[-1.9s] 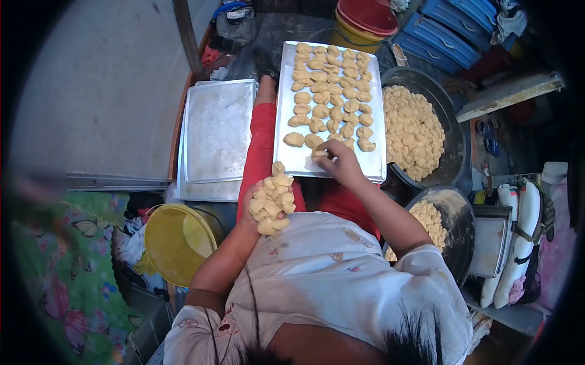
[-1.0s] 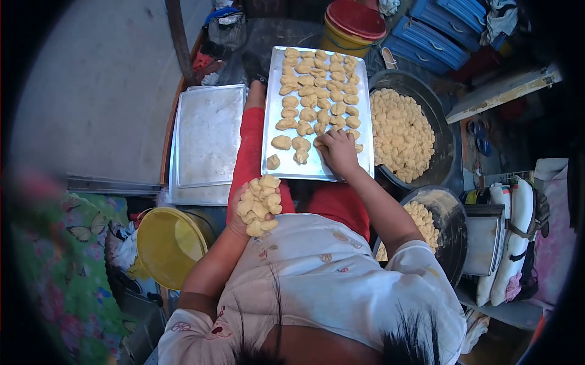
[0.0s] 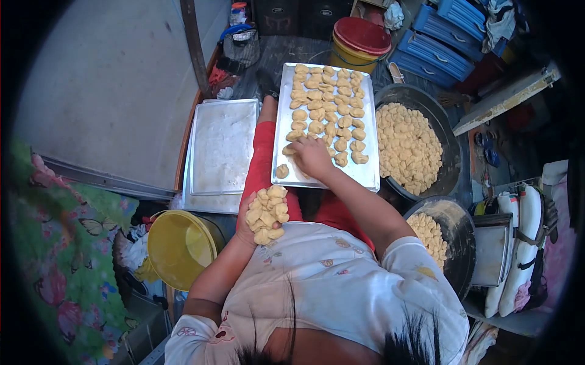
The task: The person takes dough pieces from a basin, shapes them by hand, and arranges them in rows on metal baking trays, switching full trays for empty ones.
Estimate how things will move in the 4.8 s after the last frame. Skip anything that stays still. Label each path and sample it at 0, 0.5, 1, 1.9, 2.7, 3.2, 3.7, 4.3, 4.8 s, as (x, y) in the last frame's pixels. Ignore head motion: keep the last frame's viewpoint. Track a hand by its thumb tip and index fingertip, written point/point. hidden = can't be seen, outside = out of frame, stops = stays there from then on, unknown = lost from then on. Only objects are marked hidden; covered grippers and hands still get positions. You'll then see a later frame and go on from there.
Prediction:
handful of dough pieces: (267, 214) (269, 214) (277, 212) (274, 214) (278, 212) (287, 209) (288, 212) (283, 212) (281, 210)
dough piece: hidden hidden (291, 190) (325, 172) stops
dough piece: hidden hidden hidden hidden (305, 205) (327, 187) (342, 173) stops
left hand: (250, 190)/(278, 189) (252, 189)/(280, 190) (264, 186)/(292, 190) (261, 187)/(285, 186) (267, 186)/(292, 188) (281, 185)/(304, 188) (285, 185)/(308, 194) (276, 185)/(297, 191) (274, 184)/(296, 190)
right hand: (295, 158)/(289, 149) (294, 171)/(294, 162) (295, 193)/(289, 183) (483, 293)/(448, 354) (307, 215)/(301, 194) (325, 198)/(322, 177) (359, 172)/(365, 163) (343, 183)/(343, 170) (321, 181)/(322, 158)

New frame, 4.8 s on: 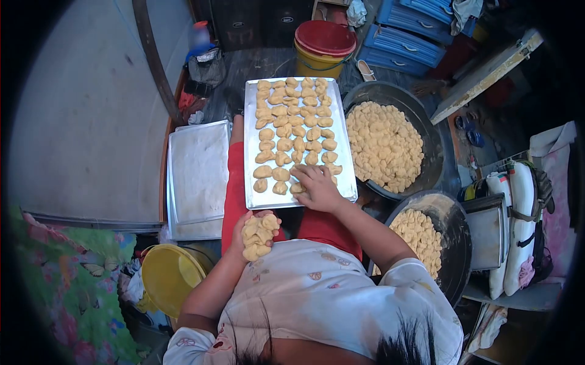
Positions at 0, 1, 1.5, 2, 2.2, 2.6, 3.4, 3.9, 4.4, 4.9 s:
handful of dough pieces: (259, 235) (275, 217) (385, 151) hidden hidden hidden hidden hidden hidden hidden
metal baking tray: (200, 172) (200, 172) (200, 172) (200, 172) (200, 172) (198, 173) (196, 169) (182, 169) (173, 202) (175, 203)
dough piece: (280, 188) (280, 188) (280, 188) hidden hidden hidden (271, 200) (278, 189) stops
left hand: (248, 211)/(270, 214) (262, 191)/(278, 193) (390, 155)/(379, 126) (296, 181)/(281, 158) (297, 180)/(283, 158) (198, 183)/(189, 185) (175, 204)/(175, 204) (153, 192)/(155, 198) (142, 217)/(143, 221) (149, 220)/(151, 224)
right hand: (296, 199)/(293, 176) (292, 198)/(269, 209) (415, 153)/(398, 142) (321, 188)/(321, 166) (311, 182)/(314, 158) (245, 193)/(235, 168) (277, 202)/(274, 191) (284, 197)/(279, 191) (330, 189)/(329, 171) (331, 148)/(333, 134)

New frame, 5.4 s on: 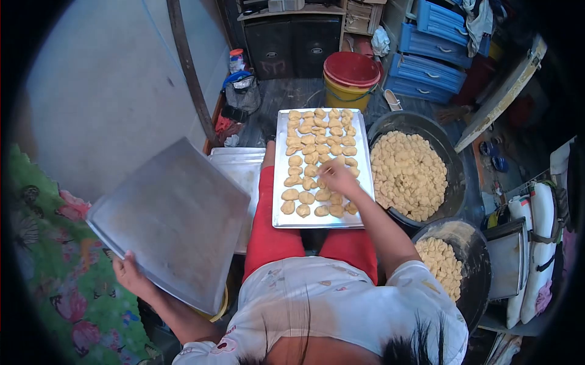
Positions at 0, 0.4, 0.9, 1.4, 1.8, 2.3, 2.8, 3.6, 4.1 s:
metal baking tray: (174, 224) (235, 143) (319, 167) (321, 165) (280, 165) (302, 161) stops
stack of metal baking trays: (239, 182) (239, 182) (239, 182) (239, 182) (239, 182) (239, 182) (225, 203) (223, 196) (214, 196)
left hand: (125, 252)/(127, 250) (217, 221)/(185, 207) (280, 224)/(280, 227) (284, 203)/(269, 188) (282, 166)/(263, 143) (305, 170)/(293, 154) (228, 236)/(224, 252) (227, 231)/(230, 235) (214, 224)/(218, 229)
right hand: (318, 175)/(320, 173) (307, 160)/(303, 155) (368, 178)/(373, 171) (371, 180)/(376, 171) (375, 114)/(392, 91) (311, 150)/(324, 133) unknown

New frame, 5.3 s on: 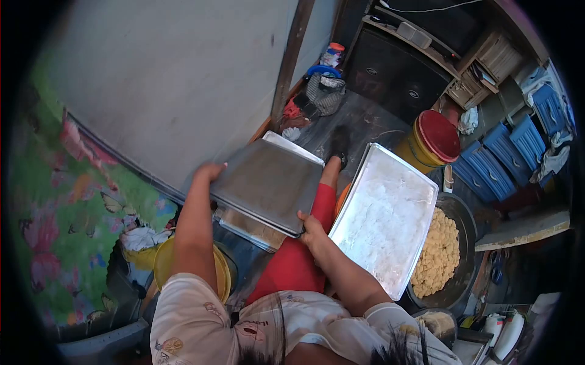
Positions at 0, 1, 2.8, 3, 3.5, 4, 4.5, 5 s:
stack of metal baking trays: (267, 186) (311, 158) hidden hidden hidden hidden hidden hidden
left hand: (228, 166)/(215, 170) (227, 154)/(232, 167) unknown
right hand: (298, 210)/(294, 210) (367, 207)/(362, 199) outside outside unknown

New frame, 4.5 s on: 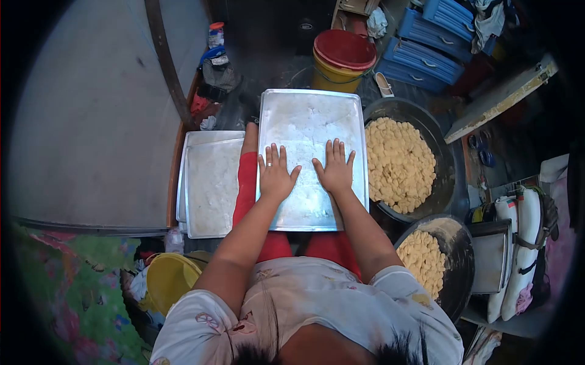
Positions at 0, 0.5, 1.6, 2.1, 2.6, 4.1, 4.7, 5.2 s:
clump of dough pieces: hidden hidden hidden hidden hidden (391, 172) (417, 135) (326, 155)
left hand: (299, 167)/(280, 147) (346, 272)/(352, 256) (295, 360)/(270, 334) (331, 313)/(332, 292) (311, 170)/(300, 148) (385, 152)/(382, 143) (353, 104)/(354, 103) (332, 106)/(332, 110)
right hand: (315, 160)/(332, 142) (315, 160)/(331, 141) (314, 159)/(330, 139) (314, 159)/(330, 139) (314, 159)/(330, 140) (388, 172)/(394, 160) (410, 138)/(421, 129) (368, 147)/(368, 124)

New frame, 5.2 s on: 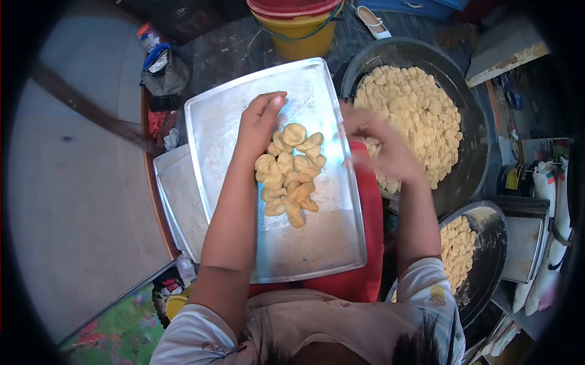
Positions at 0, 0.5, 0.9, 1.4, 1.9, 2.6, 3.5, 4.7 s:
clump of dough pieces: (290, 173) (290, 173) (290, 173) (265, 189) (240, 187) stops
clump of dough pieces: hidden (382, 122) (394, 129) (325, 138) (272, 173) (274, 178) stops
dough piece: hidden hidden hidden hidden (218, 163) (221, 108) (214, 107) (228, 97)
dough piece: hidden hidden hidden hidden (231, 144) (226, 99) (248, 65) (253, 95)
dough piece: hidden hidden hidden hidden hidden hidden (265, 132) (281, 103)
left hand: (276, 99)/(283, 98) (285, 108)/(286, 104) (295, 117)/(294, 107) (235, 175)/(227, 166) (222, 165)/(220, 157) (215, 111)/(208, 93) (217, 107)/(206, 80) (224, 107)/(222, 92)
right hand: (350, 158)/(344, 116) (373, 132)/(381, 113) (400, 130)/(407, 122) (329, 159)/(330, 126) (239, 151)/(236, 122) (237, 121)/(240, 95) (245, 73)/(248, 66) (299, 105)/(291, 93)

